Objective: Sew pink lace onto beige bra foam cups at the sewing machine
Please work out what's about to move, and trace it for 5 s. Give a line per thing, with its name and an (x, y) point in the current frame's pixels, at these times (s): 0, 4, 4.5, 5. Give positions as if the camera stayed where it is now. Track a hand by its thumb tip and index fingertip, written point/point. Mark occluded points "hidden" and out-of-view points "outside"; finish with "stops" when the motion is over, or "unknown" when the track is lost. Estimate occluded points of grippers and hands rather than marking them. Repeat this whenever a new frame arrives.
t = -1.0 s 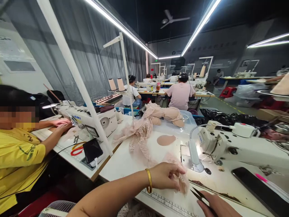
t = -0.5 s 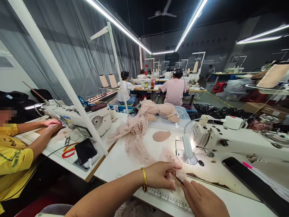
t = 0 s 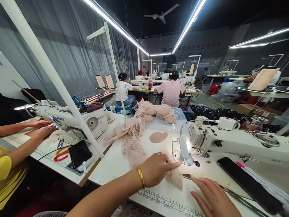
pink lace piece: (174, 176) (162, 168) (166, 171) (166, 171)
left hand: (165, 169)/(173, 164) (151, 138)/(154, 131) (156, 143)/(157, 138) (157, 141)/(156, 139)
right hand: (188, 191)/(186, 177) (179, 160)/(179, 172) (180, 159)/(179, 169) (180, 159)/(180, 169)

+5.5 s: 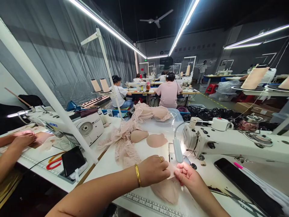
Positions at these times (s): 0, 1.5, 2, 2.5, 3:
pink lace piece: (166, 188) (168, 163) stops
left hand: (164, 175)/(161, 175) (176, 172)/(171, 171) (177, 171)/(172, 171) stops
right hand: (176, 167)/(175, 172) (188, 172)/(178, 169) (184, 173)/(184, 179) (185, 170)/(188, 178) (185, 171)/(187, 179)

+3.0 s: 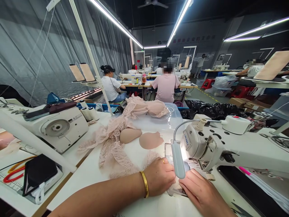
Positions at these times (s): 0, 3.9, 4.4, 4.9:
pink lace piece: (163, 170) outside outside outside
left hand: (175, 181)/(169, 180) (172, 216)/(174, 204) (176, 212)/(178, 203) outside

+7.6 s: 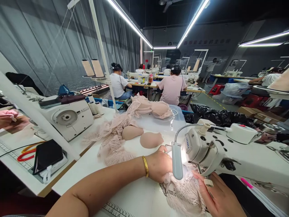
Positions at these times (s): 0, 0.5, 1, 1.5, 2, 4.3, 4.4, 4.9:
pink lace piece: (184, 192) (184, 192) (182, 176) (184, 180) (186, 182) stops
left hand: (170, 178)/(170, 173) (169, 178)/(170, 177) (173, 185)/(170, 173) (166, 201)/(171, 180) (177, 186)/(170, 181) unknown
right hand: (200, 185)/(196, 183) (200, 184)/(193, 178) (184, 184)/(185, 190) (195, 182)/(191, 176) (191, 195)/(188, 182) (196, 181)/(194, 174) (196, 182)/(194, 175) (196, 184)/(194, 177)

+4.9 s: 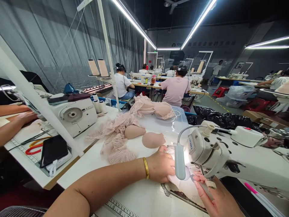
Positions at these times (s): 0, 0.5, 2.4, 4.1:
pink lace piece: (187, 183) (182, 176) (162, 149) (162, 149)
beige foam bra cup: (189, 185) (188, 178) (171, 149) (171, 149)
pink lace piece: (122, 156) (122, 156) (139, 202) (153, 210)
left hand: (172, 177)/(169, 174) (174, 192)/(170, 186) (132, 201)/(142, 187) (142, 131)/(142, 127)
right hand: (198, 186)/(196, 179) (191, 193)/(183, 192) (150, 197)/(149, 182) (171, 181)/(169, 192)

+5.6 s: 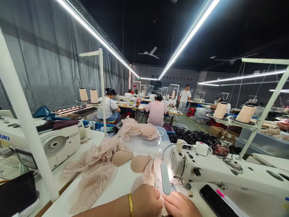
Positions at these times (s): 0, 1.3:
left hand: (158, 210)/(153, 207) (167, 215)/(155, 186)

